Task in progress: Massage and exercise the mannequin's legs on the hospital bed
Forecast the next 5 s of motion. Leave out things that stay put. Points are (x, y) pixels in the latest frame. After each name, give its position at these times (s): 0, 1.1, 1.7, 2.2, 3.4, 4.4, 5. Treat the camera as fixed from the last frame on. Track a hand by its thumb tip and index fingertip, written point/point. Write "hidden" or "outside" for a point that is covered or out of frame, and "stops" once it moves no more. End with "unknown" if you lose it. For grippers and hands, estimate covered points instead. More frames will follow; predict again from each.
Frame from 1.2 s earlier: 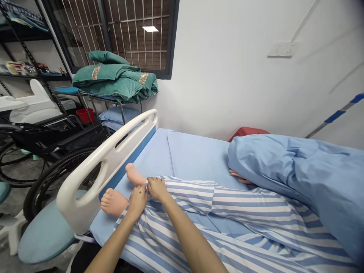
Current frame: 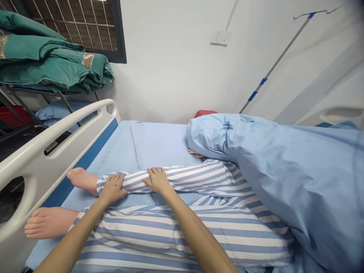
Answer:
mannequin's right leg in striped pajamas: (166, 179) (165, 179) (165, 179) (165, 179) (167, 178) (183, 152) (189, 147)
left hand: (125, 189)/(126, 175) (107, 223)/(112, 219) (107, 223)/(112, 219) (107, 221)/(113, 218) (115, 186)/(120, 177) unknown
right hand: (144, 179)/(148, 171) (131, 206)/(133, 191) (170, 209)/(168, 201) (169, 200)/(168, 200) (171, 200)/(170, 199) (182, 172)/(182, 168) (189, 170)/(191, 164)

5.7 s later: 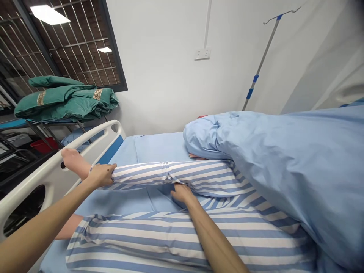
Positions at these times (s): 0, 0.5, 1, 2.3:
mannequin's right leg in striped pajamas: (168, 172) (170, 166) (184, 150) (169, 173)
left hand: (111, 179)/(114, 172) (119, 188)/(120, 178) (143, 185)/(140, 179) (110, 180)/(114, 173)

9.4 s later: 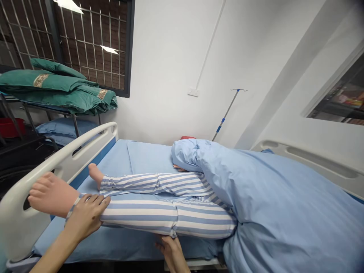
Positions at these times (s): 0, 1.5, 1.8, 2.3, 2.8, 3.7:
mannequin's left leg in striped pajamas: (175, 218) (189, 202) (178, 211) (165, 212) (161, 211) (154, 212)
right hand: (165, 234)/(166, 229) (186, 218)/(186, 211) (171, 232)/(173, 228) (159, 229)/(160, 228) (156, 228)/(157, 230) (119, 229)/(119, 224)

